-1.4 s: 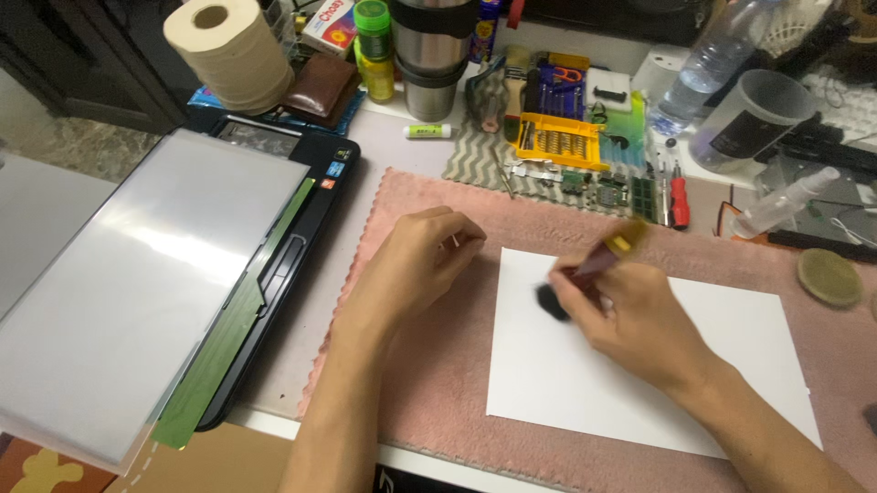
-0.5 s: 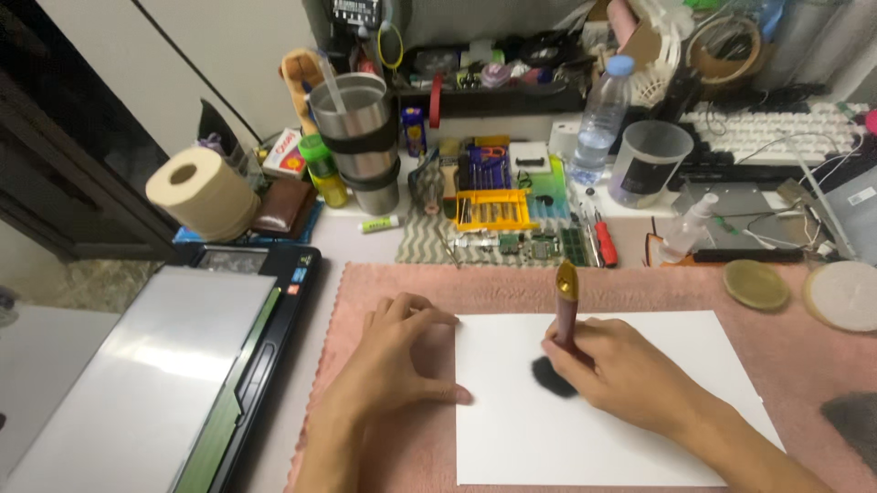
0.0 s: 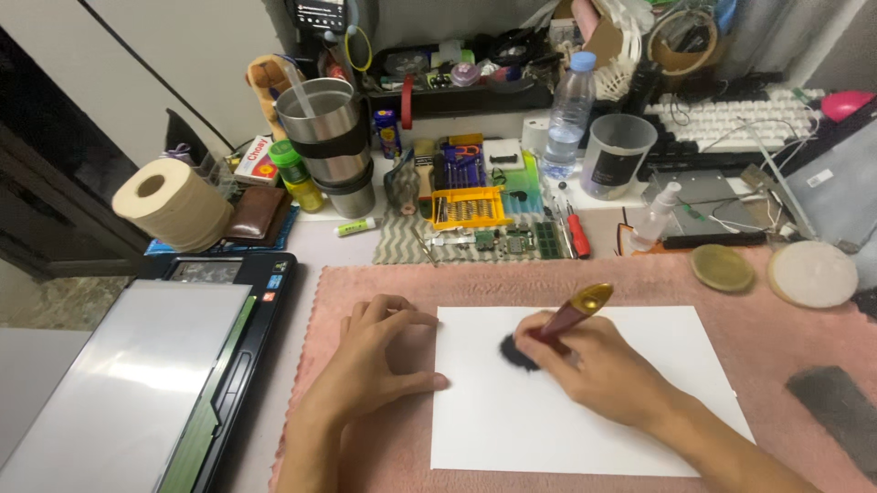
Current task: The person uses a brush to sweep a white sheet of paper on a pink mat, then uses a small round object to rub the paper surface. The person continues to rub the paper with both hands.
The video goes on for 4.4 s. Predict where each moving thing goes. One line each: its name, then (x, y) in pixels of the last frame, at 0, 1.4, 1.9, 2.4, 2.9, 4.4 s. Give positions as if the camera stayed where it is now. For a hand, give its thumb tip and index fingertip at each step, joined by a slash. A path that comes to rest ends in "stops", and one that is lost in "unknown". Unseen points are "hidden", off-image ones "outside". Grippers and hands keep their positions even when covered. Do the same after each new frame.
paintbrush with red and gold handle and black bristles: (556, 325) (664, 302) (677, 303) (689, 329) (702, 310) (565, 369)
left hand: (446, 387)/(439, 329) (438, 369)/(433, 329) (438, 400)/(443, 330) (436, 399)/(441, 336) (434, 356)/(439, 336) (443, 365)/(442, 329)
right hand: (524, 344)/(518, 348) (627, 330)/(622, 331) (630, 333)/(615, 336) (646, 355)/(629, 360) (634, 341)/(623, 337) (530, 388)/(529, 402)

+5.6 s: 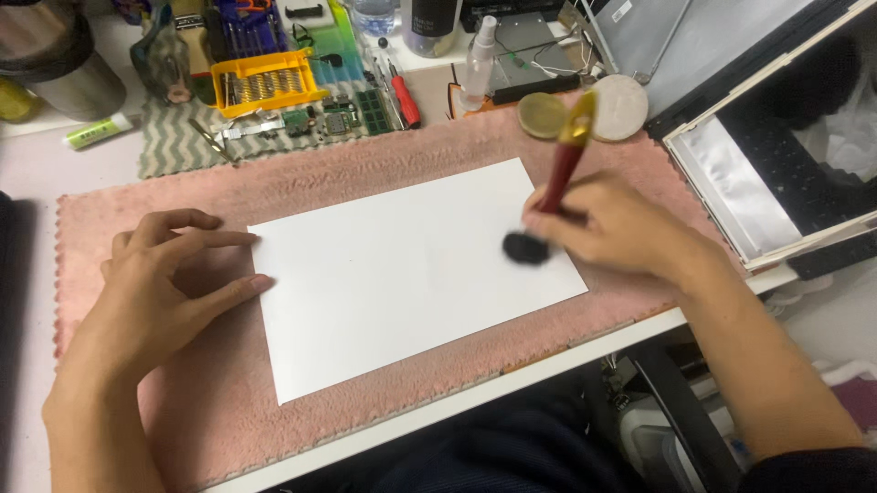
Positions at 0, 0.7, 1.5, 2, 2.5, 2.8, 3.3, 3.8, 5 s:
paintbrush with red and gold handle and black bristles: (560, 175) (500, 186) (323, 312) (415, 276) (484, 264) (530, 255) (593, 239) (606, 206) (347, 316)
left hand: (264, 289)/(253, 250) (268, 290)/(254, 248) (280, 290)/(257, 245) (281, 285)/(265, 250) (281, 287)/(265, 247) (277, 285)/(264, 243) (274, 284)/(261, 242) (273, 286)/(260, 242) (286, 285)/(268, 243)
right hand: (528, 232)/(531, 244) (447, 236)/(445, 242) (288, 369)/(285, 379) (376, 312)/(373, 297) (463, 299)/(476, 307) (500, 293)/(502, 302) (555, 262)/(546, 274) (571, 239)/(583, 263) (311, 343)/(313, 344)

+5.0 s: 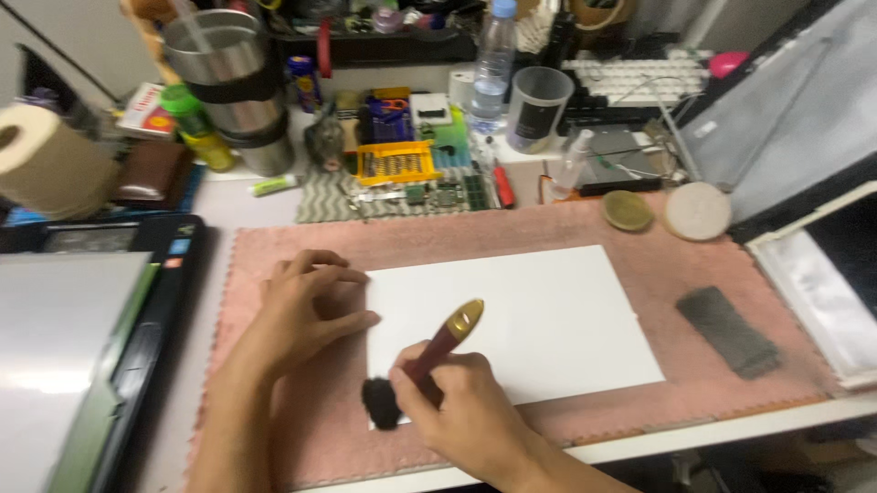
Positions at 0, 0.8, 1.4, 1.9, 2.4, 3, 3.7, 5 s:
paintbrush with red and gold handle and black bristles: (429, 357) (439, 300) (673, 243) (502, 280) (525, 221) (649, 242) (487, 226) (649, 276)
left hand: (375, 323)/(366, 285) (364, 321)/(362, 279) (364, 321)/(355, 286) (347, 297)/(358, 283) (346, 288)/(355, 270) (338, 281)/(352, 272) (340, 283)/(356, 262) (593, 347)/(573, 274)
right hand: (398, 375)/(396, 377) (389, 321)/(384, 334) (607, 274)/(614, 284) (471, 309)/(464, 312) (468, 248)/(472, 260) (612, 267)/(617, 280) (449, 249)/(458, 268) (619, 275)/(600, 259)

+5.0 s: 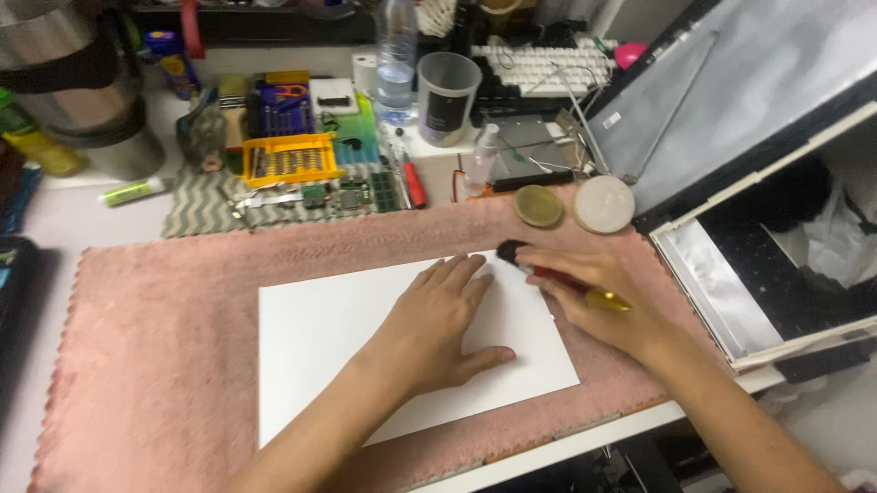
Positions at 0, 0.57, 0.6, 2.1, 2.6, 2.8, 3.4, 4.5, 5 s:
paintbrush with red and gold handle and black bristles: (562, 279) (802, 392) (839, 387) (779, 347) (757, 353) (757, 341) (741, 336) (337, 225) (295, 231)
left hand: (509, 358)/(489, 279) (524, 346)/(506, 268) (529, 340)/(512, 262) (667, 388)/(683, 320) (666, 392)/(676, 315) (676, 397)/(683, 317) (673, 396)/(684, 318) (232, 348)/(225, 342) (201, 333)/(203, 318)
right hand: (534, 279)/(514, 264) (704, 386)/(673, 360) (731, 376)/(697, 350) (719, 363)/(706, 357) (710, 355)/(705, 370) (711, 344)/(739, 397) (702, 363)/(698, 381) (300, 266)/(319, 272) (260, 282)/(274, 294)

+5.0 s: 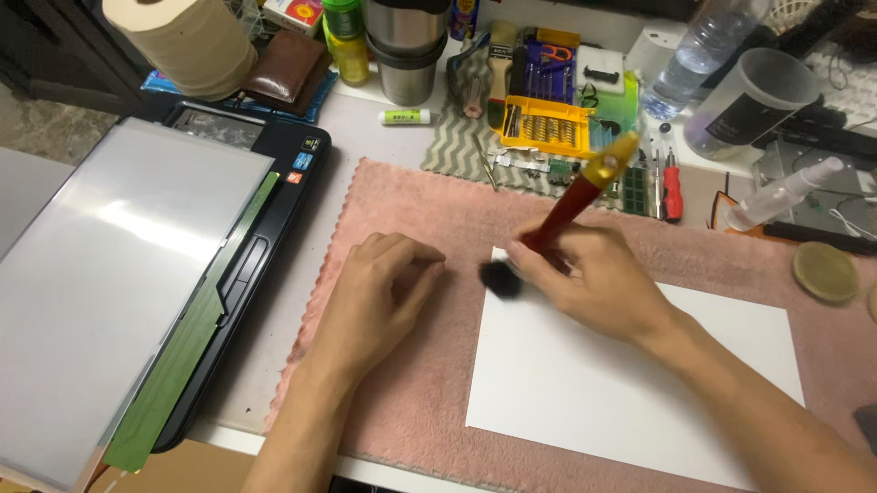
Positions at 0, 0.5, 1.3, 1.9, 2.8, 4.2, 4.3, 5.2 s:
paintbrush with red and gold handle and black bristles: (565, 212) (566, 223) (555, 270) (541, 324) (571, 371) (586, 283) (588, 292) (574, 231)
left hand: (440, 275)/(446, 262) (429, 260)/(441, 246) (431, 265)/(438, 255) (430, 267)/(435, 257) (433, 267)/(435, 271) (443, 272)/(447, 271) stops
right hand: (511, 250)/(514, 265) (512, 259)/(504, 274) (502, 303)/(490, 302) (488, 349)/(470, 345) (521, 403)/(500, 390) (565, 309)/(571, 331) (550, 316)/(547, 329) (536, 260)/(520, 259)

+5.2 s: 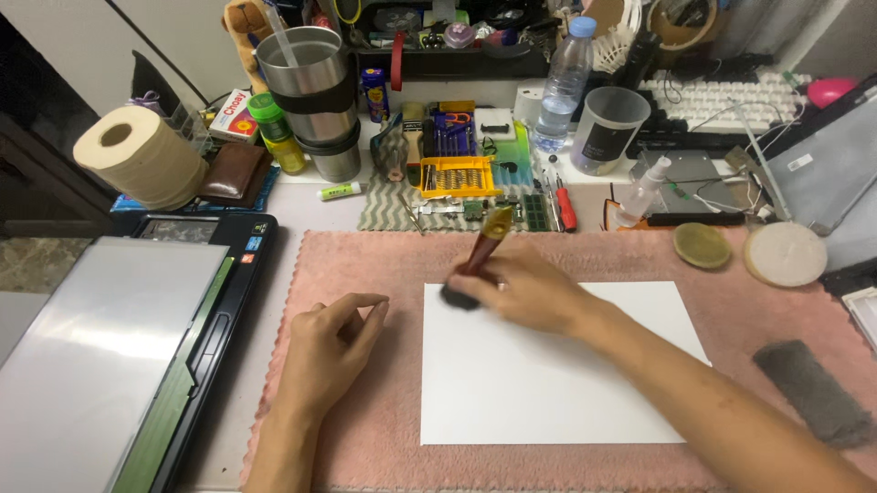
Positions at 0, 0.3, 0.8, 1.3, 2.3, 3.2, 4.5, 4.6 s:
paintbrush with red and gold handle and black bristles: (480, 256) (482, 257) (509, 261) (515, 279) (530, 301) (523, 329) (552, 350) (558, 317)
right hand: (451, 285)/(446, 289) (453, 275)/(467, 298) (479, 285)/(506, 311) (474, 300)/(479, 319) (487, 331)/(481, 344) (481, 351)/(473, 358) (521, 379)/(523, 397) (536, 339)/(537, 346)

